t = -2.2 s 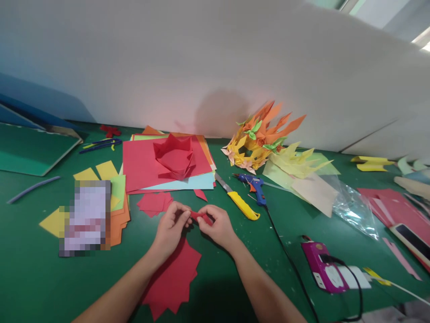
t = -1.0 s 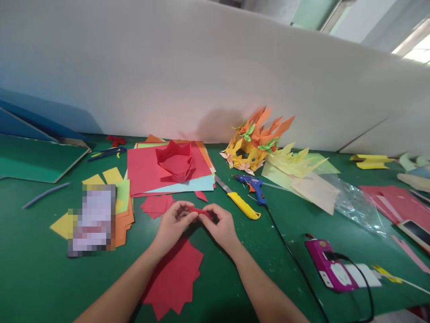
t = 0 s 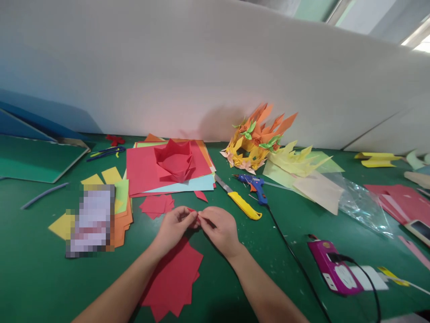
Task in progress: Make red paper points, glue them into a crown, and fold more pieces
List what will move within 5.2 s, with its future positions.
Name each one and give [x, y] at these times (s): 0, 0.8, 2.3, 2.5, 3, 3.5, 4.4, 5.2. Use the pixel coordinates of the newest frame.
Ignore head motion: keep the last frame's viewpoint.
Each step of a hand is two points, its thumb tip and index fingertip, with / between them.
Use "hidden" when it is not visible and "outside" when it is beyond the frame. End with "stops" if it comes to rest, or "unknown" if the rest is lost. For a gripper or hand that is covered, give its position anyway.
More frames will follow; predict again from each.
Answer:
folded red paper point: [198, 219] [201, 221] [205, 225] [204, 227] [205, 227] [203, 225] [209, 218] [208, 216]
left hand: [201, 211]/[194, 218] [200, 210]/[193, 217] [200, 212]/[196, 220] [198, 212]/[194, 222] [201, 212]/[199, 218] [198, 209]/[197, 215] [205, 218]/[204, 220] [204, 214]/[201, 220]
right hand: [201, 216]/[195, 219] [214, 217]/[208, 199] [199, 219]/[207, 224] [199, 220]/[207, 224] [199, 220]/[207, 223] [198, 219]/[205, 222] [207, 216]/[206, 216] [204, 215]/[204, 213]

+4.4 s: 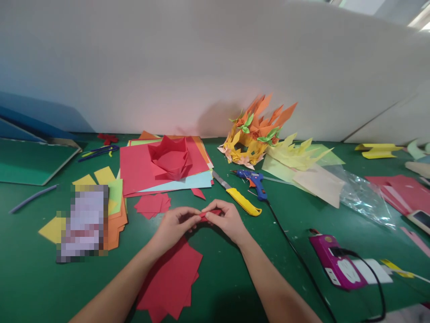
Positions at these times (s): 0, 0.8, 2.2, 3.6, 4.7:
folded red paper point: [206, 216] [205, 214] [207, 211] [203, 225] [204, 225]
left hand: [202, 217]/[202, 218] [201, 213]/[199, 218] [198, 216]/[196, 215] [194, 224]/[199, 228] [193, 226]/[200, 229]
right hand: [204, 215]/[204, 215] [201, 213]/[202, 212] [202, 215]/[203, 209] [205, 220]/[203, 222] [209, 221]/[203, 224]

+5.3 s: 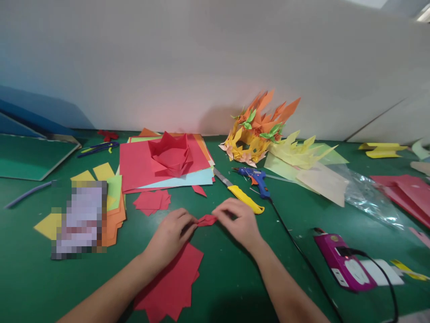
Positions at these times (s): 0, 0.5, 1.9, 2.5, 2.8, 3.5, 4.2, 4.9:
folded red paper point: [207, 220] [197, 224] [206, 222] [205, 217] [204, 218] [198, 216] [191, 214] [204, 201]
right hand: [219, 211]/[218, 218] [200, 221]/[198, 226] [299, 203]/[257, 208] [206, 218]/[206, 215] [201, 220]/[199, 210] [190, 239]/[194, 225] [191, 221]/[200, 211] [218, 205]/[207, 204]

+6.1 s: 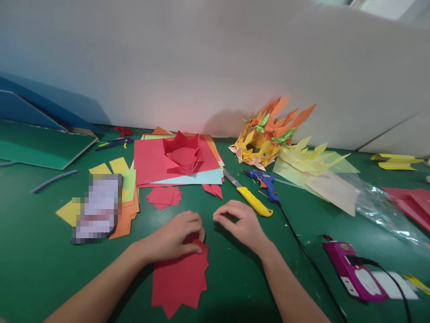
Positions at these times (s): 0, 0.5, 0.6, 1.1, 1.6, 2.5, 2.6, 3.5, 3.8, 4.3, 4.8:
red paper rectangle: [181, 263] [204, 227] [203, 222] [197, 206] [199, 204] [206, 210] [205, 209] [207, 217] stops
red paper rectangle: hidden [233, 249] [230, 258] [221, 241] [192, 272] stops
left hand: [202, 248]/[200, 246] [196, 207]/[189, 203] [193, 204]/[188, 200] [187, 199]/[182, 199] [193, 205]/[185, 191] [205, 214]/[202, 207] [204, 213]/[201, 207] [205, 217]/[203, 212] [205, 216]/[204, 211] [205, 216]/[205, 214] [206, 216]/[205, 216]
right hand: [213, 215]/[215, 218] [215, 229]/[218, 212] [215, 233]/[218, 214] [216, 222]/[219, 209] [218, 216]/[224, 210] [208, 214]/[215, 207] [209, 212]/[216, 197] [210, 214]/[212, 208] [210, 212]/[214, 210] stops

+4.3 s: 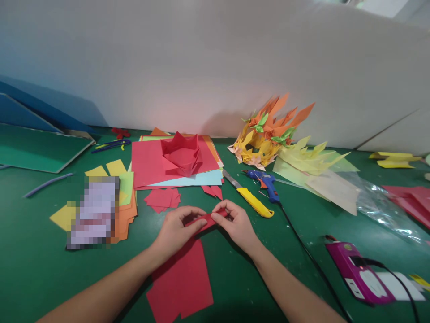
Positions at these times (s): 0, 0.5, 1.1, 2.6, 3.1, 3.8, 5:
right hand: [211, 214]/[215, 215] [211, 214]/[215, 215] [211, 215]/[214, 215] [212, 213]/[213, 203] [209, 217]/[207, 217] [209, 216]/[204, 214] [213, 208]/[222, 218]

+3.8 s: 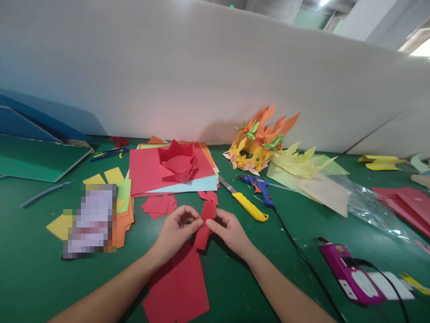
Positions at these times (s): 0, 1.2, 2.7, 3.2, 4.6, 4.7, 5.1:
left hand: [205, 220]/[196, 219] [201, 222]/[207, 219] [201, 224]/[208, 229] [202, 226]/[209, 230] [202, 221]/[201, 211] [201, 221]/[200, 211] [200, 223]/[201, 220]
right hand: [205, 222]/[200, 220] [209, 214]/[217, 224] [212, 210]/[211, 215] [210, 230]/[215, 233] [206, 228]/[202, 218] [208, 225]/[206, 216] [206, 227]/[205, 215]

